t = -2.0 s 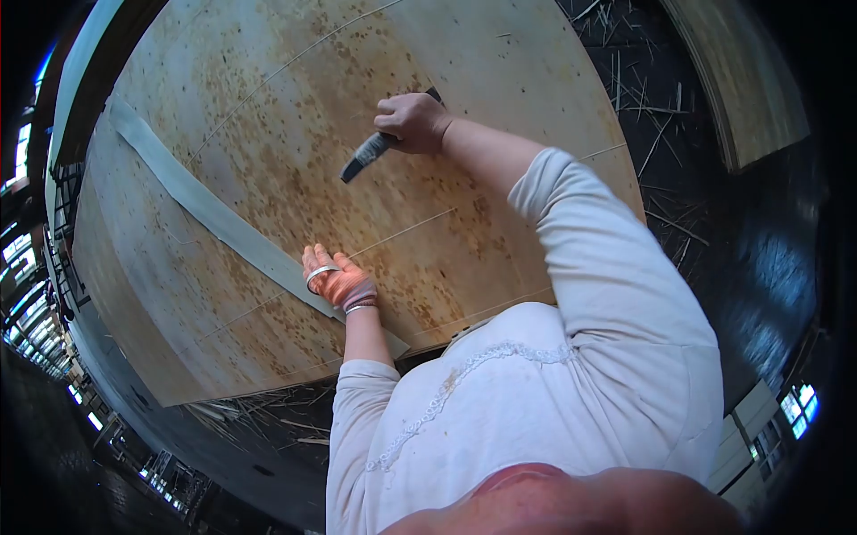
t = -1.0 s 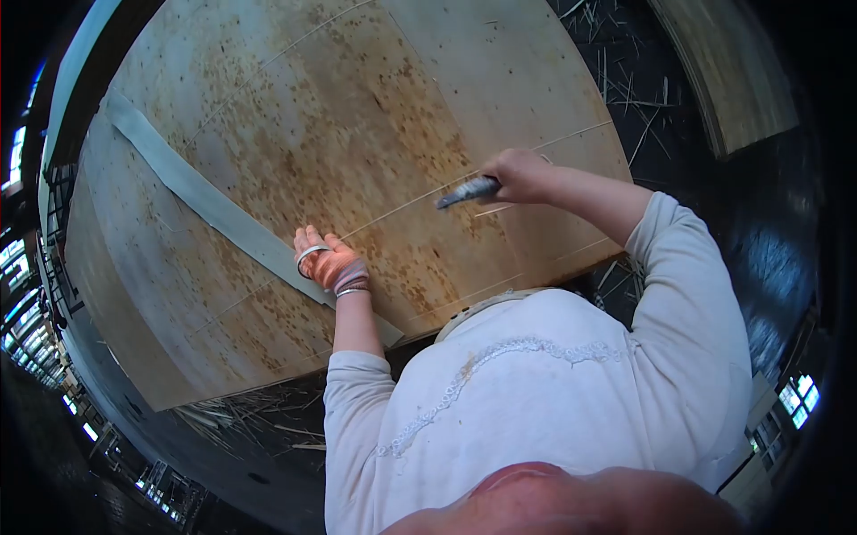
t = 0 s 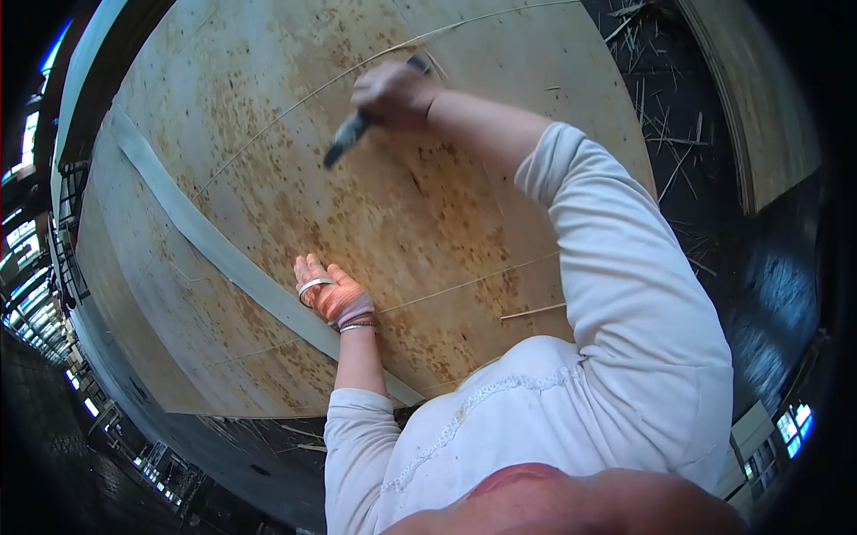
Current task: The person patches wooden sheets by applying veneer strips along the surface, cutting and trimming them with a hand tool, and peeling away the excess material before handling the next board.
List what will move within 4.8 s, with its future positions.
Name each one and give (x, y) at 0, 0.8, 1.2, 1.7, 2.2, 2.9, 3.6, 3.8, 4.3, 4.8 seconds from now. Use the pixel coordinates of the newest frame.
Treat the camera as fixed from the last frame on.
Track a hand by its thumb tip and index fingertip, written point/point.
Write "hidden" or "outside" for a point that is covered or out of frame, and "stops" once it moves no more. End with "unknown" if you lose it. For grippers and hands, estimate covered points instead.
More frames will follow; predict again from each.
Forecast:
knife with tape-wrapped handle: (367, 115) (375, 154) (510, 108) (500, 301) (436, 249) (522, 330) (525, 233) (524, 235) (541, 285) (525, 359)
thin ring of tape: (315, 288) (315, 288) (316, 287) (335, 295) (363, 323) (360, 315) (390, 353) (399, 363) (399, 361) (390, 349)
long thin wood sliver: (536, 312) (536, 312) (536, 312) (536, 312) (536, 312) (536, 312) (536, 312) (536, 312) (536, 312) (597, 403)
left hand: (330, 269)/(309, 257) (332, 266)/(311, 255) (331, 266)/(311, 257) (358, 282)/(336, 270) (385, 307)/(368, 293) (385, 305)/(366, 293) unknown
right hand: (363, 114)/(369, 108) (375, 135)/(379, 130) (508, 112)/(505, 93) (495, 311)/(503, 300) (437, 246)/(440, 243) (507, 340)/(524, 326) (517, 243)/(532, 230) (518, 246)/(532, 230) (536, 298)/(547, 283) (520, 369)/(529, 362)

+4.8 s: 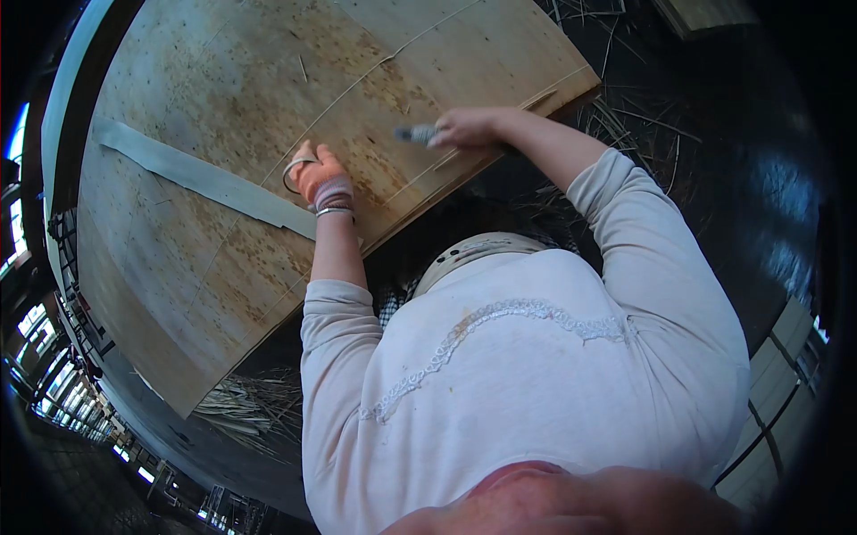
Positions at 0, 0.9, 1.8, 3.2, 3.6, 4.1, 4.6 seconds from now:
knife with tape-wrapped handle: (437, 135) (523, 140) (454, 84) (204, 231) (186, 217) (180, 209) (205, 237)
thin ring of tape: (300, 171) (266, 101) (372, 247) (158, 269) (161, 206) (201, 319) (202, 318)
short wood sliver: (303, 68) (303, 68) (414, 228) hidden hidden hidden hidden
left hand: (325, 145)/(307, 139) (304, 86)/(296, 84) (412, 244)/(408, 247) (167, 260)/(159, 252) (170, 212)/(170, 210) (211, 310)/(208, 309) (211, 309)/(208, 308)
right hand: (435, 146)/(447, 144) (512, 149)/(524, 144) (446, 104)/(463, 84) (194, 237)/(208, 234) (183, 226)/(191, 214) (180, 219)/(186, 206) (203, 245)/(210, 234)

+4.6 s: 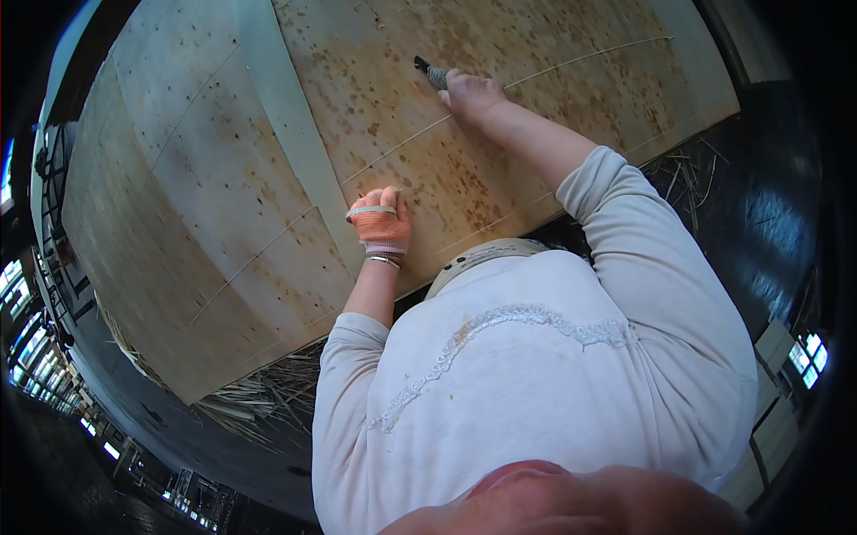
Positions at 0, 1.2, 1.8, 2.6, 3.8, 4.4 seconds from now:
knife with tape-wrapped handle: (446, 83) (462, 117) (424, 47) (426, 121) (515, 164) (321, 261)
long pale veneer strip: (284, 102) (284, 102) (284, 102) (284, 102) (284, 102) (343, 89)
thin ring of tape: (371, 211) (367, 66) (275, 332) (280, 349) (316, 305) (283, 402)
left hand: (400, 196)/(397, 194) (391, 57)/(385, 66) (284, 305)/(280, 314) (285, 325)/(271, 334) (341, 293)/(335, 289) (282, 382)/(285, 391)
right hand: (439, 91)/(454, 82) (460, 131)/(475, 122) (421, 60)/(434, 52) (413, 122)/(425, 121) (500, 181)/(519, 166) (311, 269)/(321, 259)

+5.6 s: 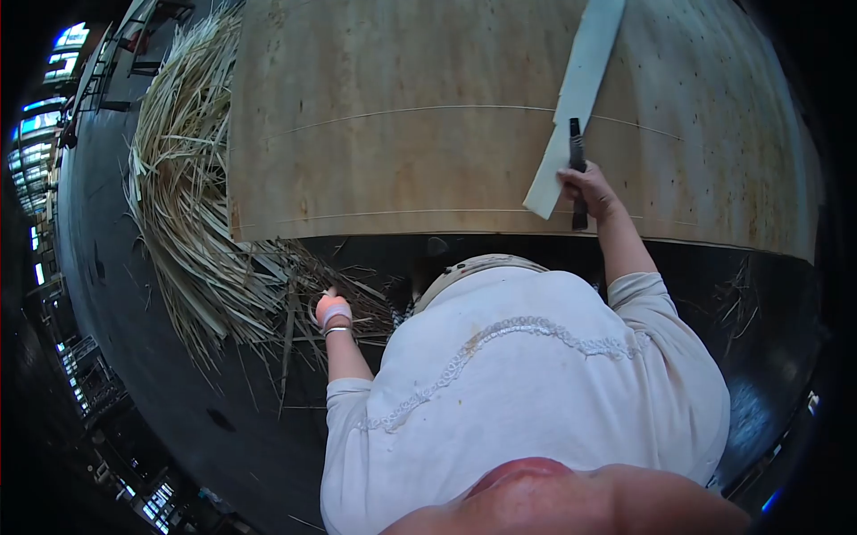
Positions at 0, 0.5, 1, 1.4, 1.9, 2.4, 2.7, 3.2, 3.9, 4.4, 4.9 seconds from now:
knife with tape-wrapped handle: (577, 169) (487, 143) (439, 148) (439, 153) (438, 152) (366, 152) (365, 149) (369, 186) (310, 159) (305, 149) (298, 204)
long pale veneer strip: (596, 33) (474, 29) (432, 49) (430, 78) (428, 87) (402, 118) stops
thin ring of tape: (324, 304) (256, 256) (212, 162) (335, 101) (333, 172) (306, 170) (273, 199) (275, 197) (257, 173) stops
left hand: (338, 291)/(335, 290) (247, 249)/(258, 251) (234, 152)/(229, 162) (345, 125)/(354, 105) (338, 205)/(354, 187) (318, 191)/(327, 174) (291, 207)/(293, 187) (293, 205)/(295, 187) (277, 171)/(273, 156) stops
right hand: (561, 168)/(568, 169) (466, 151)/(474, 151) (419, 145)/(432, 145) (418, 151)/(439, 153) (420, 147)/(440, 152) (356, 158)/(373, 159) (356, 154)/(373, 153) (361, 196)/(377, 193) (311, 164)/(312, 157) (307, 148)/(312, 147) (306, 196)/(309, 196)

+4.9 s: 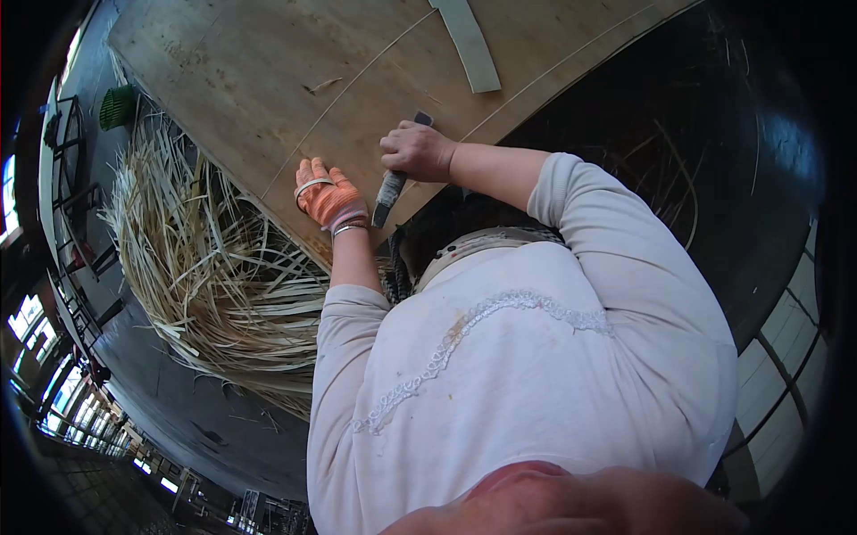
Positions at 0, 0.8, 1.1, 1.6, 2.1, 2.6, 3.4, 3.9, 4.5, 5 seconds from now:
knife with tape-wrapped handle: (398, 174) (476, 88) (482, 42) (295, 162) (198, 239) (114, 134) (61, 79) hidden hidden hidden
long pale veneer strip: (453, 11) (453, 11) outside (218, 84) (144, 205) (96, 152) hidden hidden hidden hidden
thin ring of tape: (313, 189) (327, 106) (352, 249) (265, 270) (181, 283) (125, 252) hidden hidden hidden hidden
left hand: (336, 170)/(316, 160) (364, 106)/(349, 86) (394, 253)/(381, 225) (288, 270)/(288, 258) (190, 282)/(190, 269) (129, 248)/(130, 240) unknown
right hand: (399, 159)/(404, 155) (457, 98)/(469, 89) (470, 51)/(492, 41) (282, 179)/(289, 174) (194, 250)/(202, 246) (112, 146)/(115, 146) (58, 85)/(61, 80) unknown

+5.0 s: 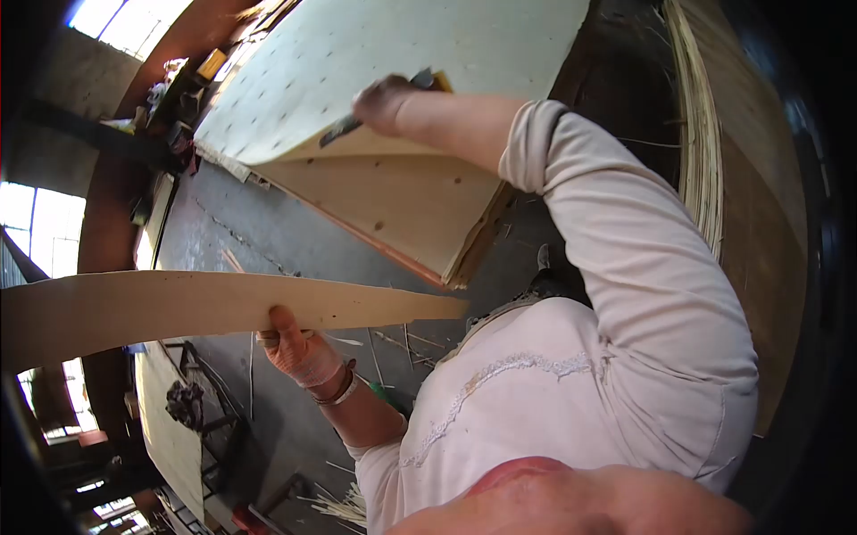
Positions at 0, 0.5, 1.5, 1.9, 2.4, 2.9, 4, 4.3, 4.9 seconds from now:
knife with tape-wrapped handle: (368, 114) outside (412, 5) outside outside (777, 90) hidden hidden hidden
long pale veneer strip: (208, 302) (426, 37) (318, 161) (329, 167) (407, 129) (605, 56) (717, 153) (711, 168) (727, 151)
large pale veneer sheet: (415, 53) outside outside outside outside (663, 26) (770, 194) (761, 194) (769, 180)
thin ring of tape: (272, 336) (478, 84) (366, 203) (359, 199) (420, 152) (613, 76) hidden hidden hidden
left hand: (277, 314)/(272, 298) (468, 56)/(459, 60) (365, 170)/(363, 194) (360, 170)/(361, 194) (411, 131)/(417, 131) (610, 62)/(614, 64) (717, 186)/(713, 193) (710, 202)/(708, 209) (727, 160)/(723, 163)
right hand: (381, 116)/(378, 114) outside/(528, 5) (422, 7)/(428, 7) outside outside (768, 84)/(773, 103) (676, 414)/(678, 425) (654, 431)/(657, 438) (678, 380)/(667, 387)

